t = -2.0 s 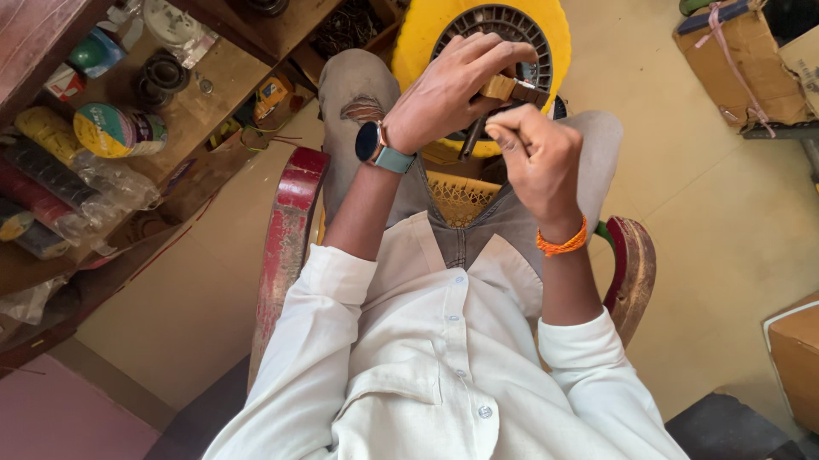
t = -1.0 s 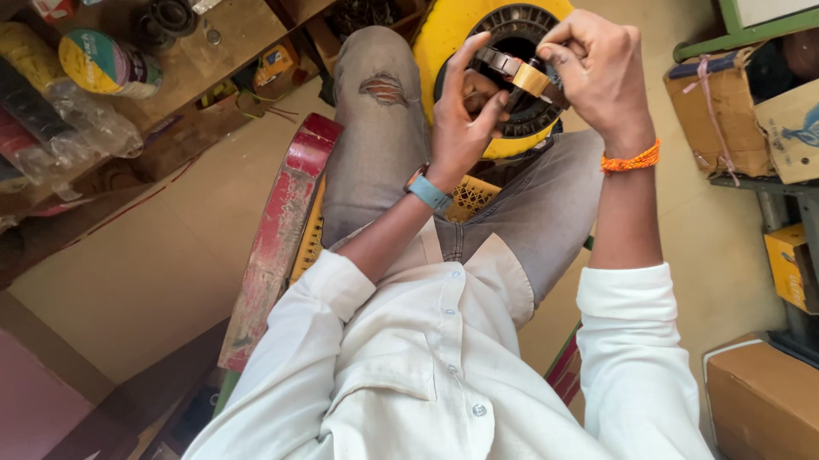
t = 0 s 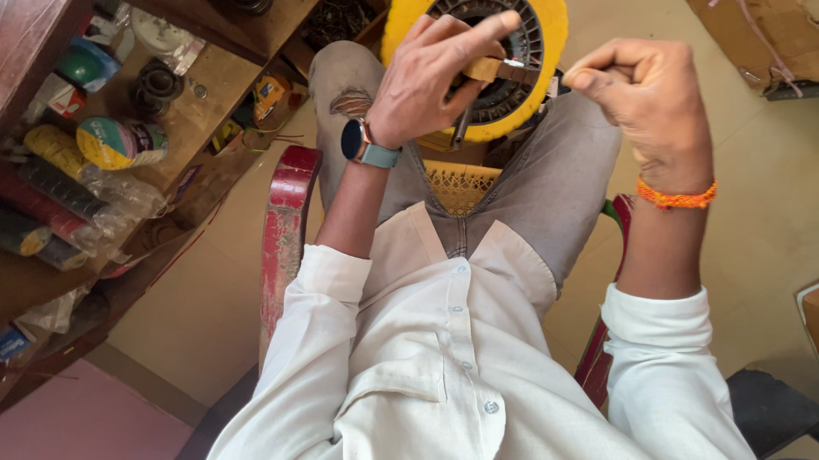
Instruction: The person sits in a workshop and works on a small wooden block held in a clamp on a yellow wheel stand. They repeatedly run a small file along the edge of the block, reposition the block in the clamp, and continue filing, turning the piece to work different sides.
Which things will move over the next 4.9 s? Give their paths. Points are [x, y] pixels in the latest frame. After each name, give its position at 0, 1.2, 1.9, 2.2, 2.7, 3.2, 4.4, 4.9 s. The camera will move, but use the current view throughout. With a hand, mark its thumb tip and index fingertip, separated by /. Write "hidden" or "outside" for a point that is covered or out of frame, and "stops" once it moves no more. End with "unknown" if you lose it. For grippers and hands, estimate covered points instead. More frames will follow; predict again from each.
metal stator with tan block and shaft: [482, 69] [496, 57] [488, 64] [496, 61] [496, 52] [480, 67] [501, 62] [505, 54]
left hand: [480, 81]/[505, 13] [495, 79]/[530, 3] [476, 127]/[473, 117] [478, 85]/[478, 77] [483, 75]/[471, 70] [482, 87]/[497, 7] [489, 162]/[500, 138] [487, 79]/[487, 71]
right hand: [577, 77]/[576, 80] [487, 119]/[487, 116] [491, 103]/[498, 107] [508, 28]/[509, 32] [562, 41]/[565, 48] [563, 68]/[565, 74] [508, 157]/[507, 159] [528, 11]/[528, 16]

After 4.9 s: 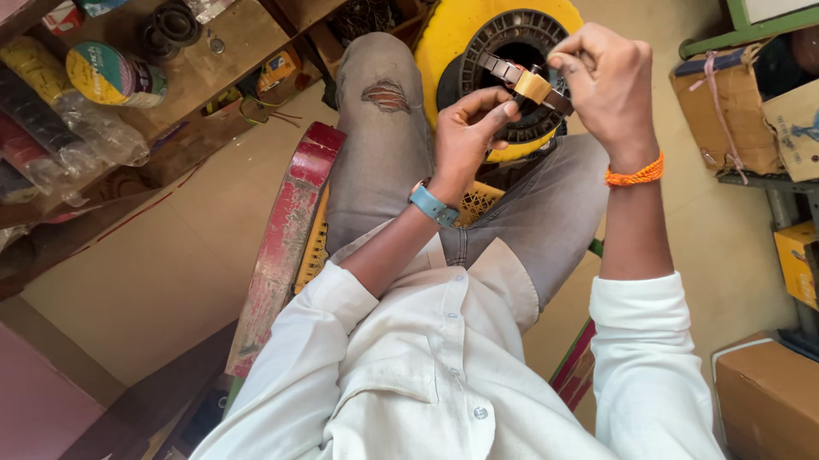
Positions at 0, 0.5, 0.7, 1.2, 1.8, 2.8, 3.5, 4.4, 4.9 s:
metal stator with tan block and shaft: [532, 87] [529, 94] [517, 93] [522, 93] [526, 90] [520, 92] [523, 85] [521, 86] [514, 92]
left hand: [509, 106]/[510, 98] [519, 115]/[525, 81] [516, 109]/[550, 56] [523, 107]/[541, 39] [515, 100]/[554, 37] [489, 129]/[510, 121] [502, 98]/[500, 97] [512, 109]/[519, 66] [515, 108]/[539, 33]
right hand: [564, 53]/[562, 58] [601, 104]/[599, 106] [592, 129]/[581, 125] [549, 117]/[540, 122] [510, 141]/[508, 133] [488, 186]/[478, 174] [570, 47]/[564, 45] [590, 92]/[585, 91] [586, 135]/[577, 133]

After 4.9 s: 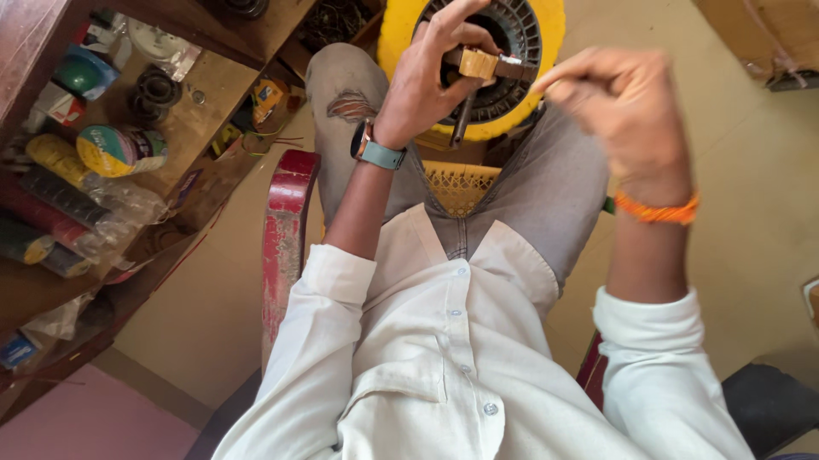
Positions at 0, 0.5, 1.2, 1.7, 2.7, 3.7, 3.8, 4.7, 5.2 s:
metal stator with tan block and shaft: [477, 64] [492, 59] [486, 61] [493, 48] [479, 63] [505, 49] [506, 48] [480, 65] [492, 59]
left hand: [487, 79]/outside [491, 78]/[509, 41] [474, 117]/[494, 103] [477, 84]/[442, 49] [489, 77]/outside [480, 73]/[438, 35] [481, 68]/[436, 31] [484, 77]/[485, 4] [482, 149]/[497, 129]
right hand: [559, 92]/[549, 92] [522, 106]/[515, 103] [508, 157]/[494, 147] [493, 22]/[486, 23] [519, 91]/[506, 82] [528, 5]/[523, 7] [534, 15]/[528, 14] [502, 110]/[494, 106] [509, 145]/[505, 140]

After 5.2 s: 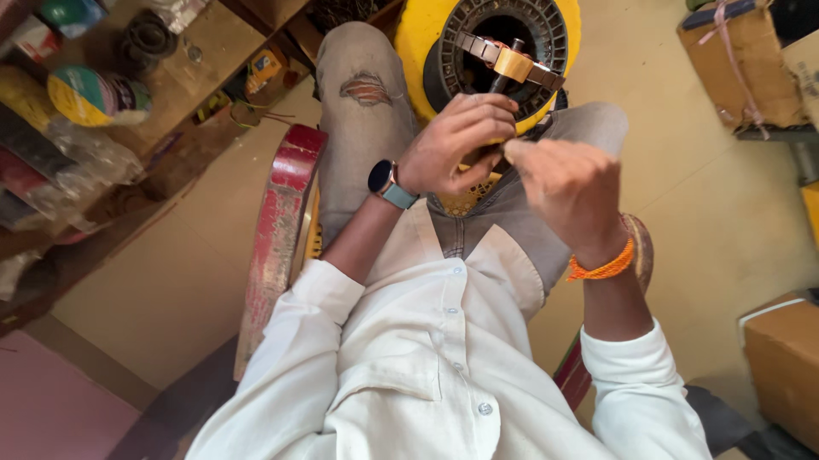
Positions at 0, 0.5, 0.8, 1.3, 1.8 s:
left hand: [490, 153]/[508, 135] [501, 75]/[501, 70] [501, 83]/[487, 56] [502, 81]/[519, 24] [510, 79]/[537, 22]
right hand: [519, 153]/[515, 147] [555, 29]/[550, 26] [575, 58]/[569, 54] [526, 110]/[520, 102] [542, 90]/[537, 89]

